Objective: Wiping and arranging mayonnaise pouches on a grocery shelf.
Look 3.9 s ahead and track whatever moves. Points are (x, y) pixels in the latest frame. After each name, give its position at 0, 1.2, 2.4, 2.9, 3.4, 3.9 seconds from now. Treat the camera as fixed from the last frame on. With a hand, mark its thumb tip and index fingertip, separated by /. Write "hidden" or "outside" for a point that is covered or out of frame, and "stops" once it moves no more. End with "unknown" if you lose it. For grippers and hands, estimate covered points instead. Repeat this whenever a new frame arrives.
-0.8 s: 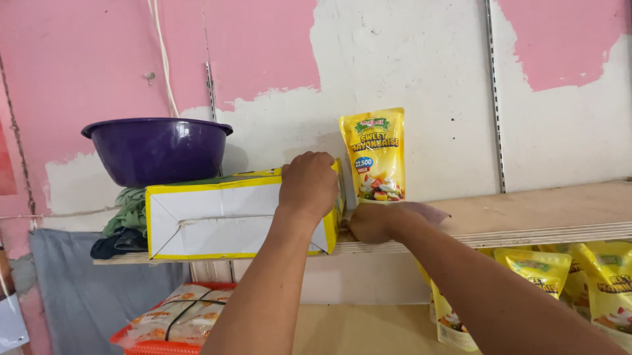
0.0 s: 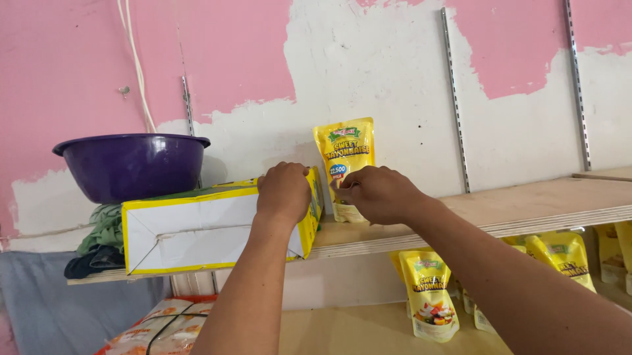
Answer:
mauve wiping cloth: hidden (422, 257) outside outside outside outside
left hand: (298, 183)/(307, 173) (386, 240)/(374, 255) outside outside outside outside
right hand: (338, 193)/(345, 197) (459, 273)/(445, 258) outside outside outside outside

